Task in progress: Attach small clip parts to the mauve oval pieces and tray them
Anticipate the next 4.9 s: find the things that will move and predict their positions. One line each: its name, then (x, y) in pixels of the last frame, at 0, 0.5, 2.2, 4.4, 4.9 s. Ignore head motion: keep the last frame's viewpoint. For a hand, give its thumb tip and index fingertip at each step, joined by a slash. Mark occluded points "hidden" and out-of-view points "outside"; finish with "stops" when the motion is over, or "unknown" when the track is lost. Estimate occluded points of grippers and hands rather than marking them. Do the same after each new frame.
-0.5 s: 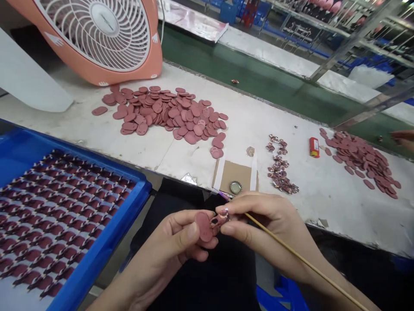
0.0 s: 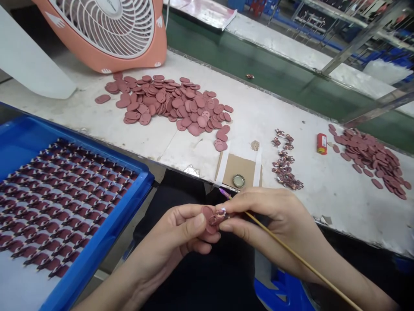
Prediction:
mauve oval piece: (209, 219) (208, 219) (198, 216) (67, 288) (66, 287)
small maroon and white clip part: (219, 216) (218, 218) (206, 230) (59, 288) (60, 286)
thin wooden stick tool with purple tip: (288, 249) (279, 247) hidden hidden hidden
left hand: (212, 214)/(218, 219) (210, 214)/(217, 222) (203, 218)/(210, 217) (65, 291)/(61, 291) (68, 285)/(62, 291)

